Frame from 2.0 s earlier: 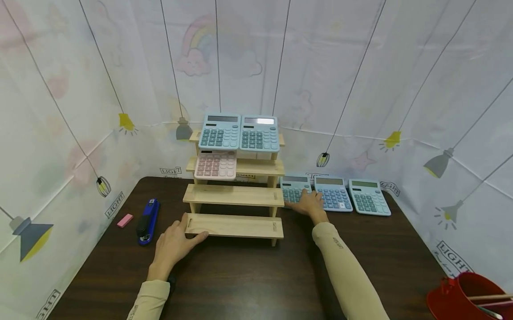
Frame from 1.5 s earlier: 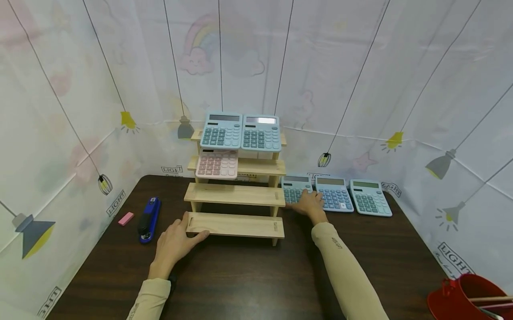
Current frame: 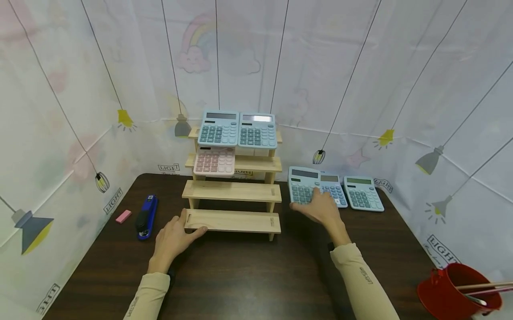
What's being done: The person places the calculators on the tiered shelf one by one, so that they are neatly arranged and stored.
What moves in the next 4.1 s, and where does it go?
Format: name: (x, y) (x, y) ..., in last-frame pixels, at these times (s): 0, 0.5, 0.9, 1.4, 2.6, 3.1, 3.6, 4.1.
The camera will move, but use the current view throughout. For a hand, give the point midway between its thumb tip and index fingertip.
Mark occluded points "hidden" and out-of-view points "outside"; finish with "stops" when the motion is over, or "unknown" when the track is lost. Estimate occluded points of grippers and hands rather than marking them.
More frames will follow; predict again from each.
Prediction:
light teal calculator: (305, 187) (303, 185) (297, 181) (289, 175) (273, 169) (266, 169) (258, 167) (256, 163)
right hand: (311, 194) (310, 193) (304, 190) (298, 183) (283, 179) (275, 180) (268, 178) (263, 171)

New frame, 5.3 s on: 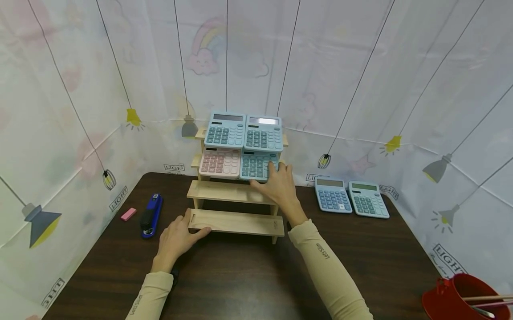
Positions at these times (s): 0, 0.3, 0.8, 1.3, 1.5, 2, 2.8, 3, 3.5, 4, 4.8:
blue calculator: (333, 195) (333, 195) (333, 195) (333, 195) (333, 195) (332, 193) (326, 204) (325, 205) (318, 209) (316, 206) (296, 207)
right hand: (269, 172) (273, 170) (310, 178) (336, 201) (338, 201) (336, 200) (332, 212) (331, 213) (328, 216) (327, 213) (306, 217)

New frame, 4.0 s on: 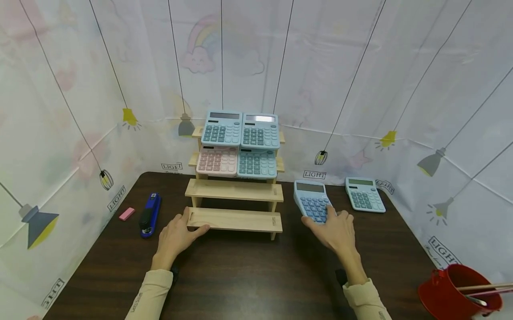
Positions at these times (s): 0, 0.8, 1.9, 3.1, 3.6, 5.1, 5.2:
blue calculator: (313, 202) (293, 203) (265, 200) (245, 192) (232, 188) (216, 185) (216, 185)
right hand: (324, 209) (304, 213) (275, 209) (259, 203) (249, 200) (250, 197) (259, 197)

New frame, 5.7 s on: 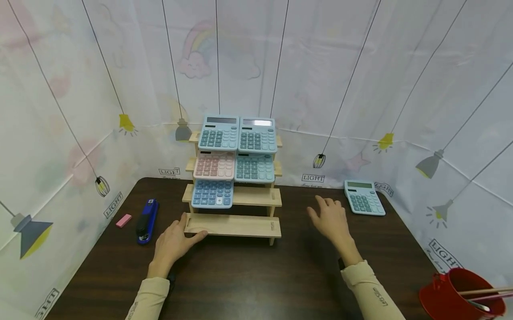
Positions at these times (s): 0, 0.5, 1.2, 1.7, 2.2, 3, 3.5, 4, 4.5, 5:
light teal calculator: (364, 197) (364, 197) (363, 197) (362, 196) (362, 197) (361, 204) (361, 204) (353, 203) (334, 203) (308, 202)
right hand: (319, 200) (358, 203) (371, 205) (366, 202) (367, 204) (368, 211) (367, 213) (359, 212) (342, 211) (320, 212)

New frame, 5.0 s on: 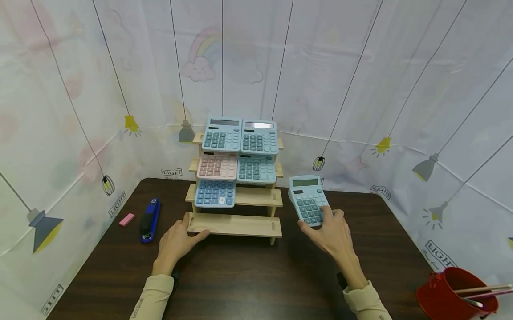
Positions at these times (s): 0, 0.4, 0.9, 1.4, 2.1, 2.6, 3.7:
light teal calculator: (309, 200) (300, 203) (293, 207) (282, 206) (267, 206) (261, 200) (255, 192)
right hand: (319, 212) (310, 215) (303, 218) (292, 217) (278, 217) (270, 212) (264, 203)

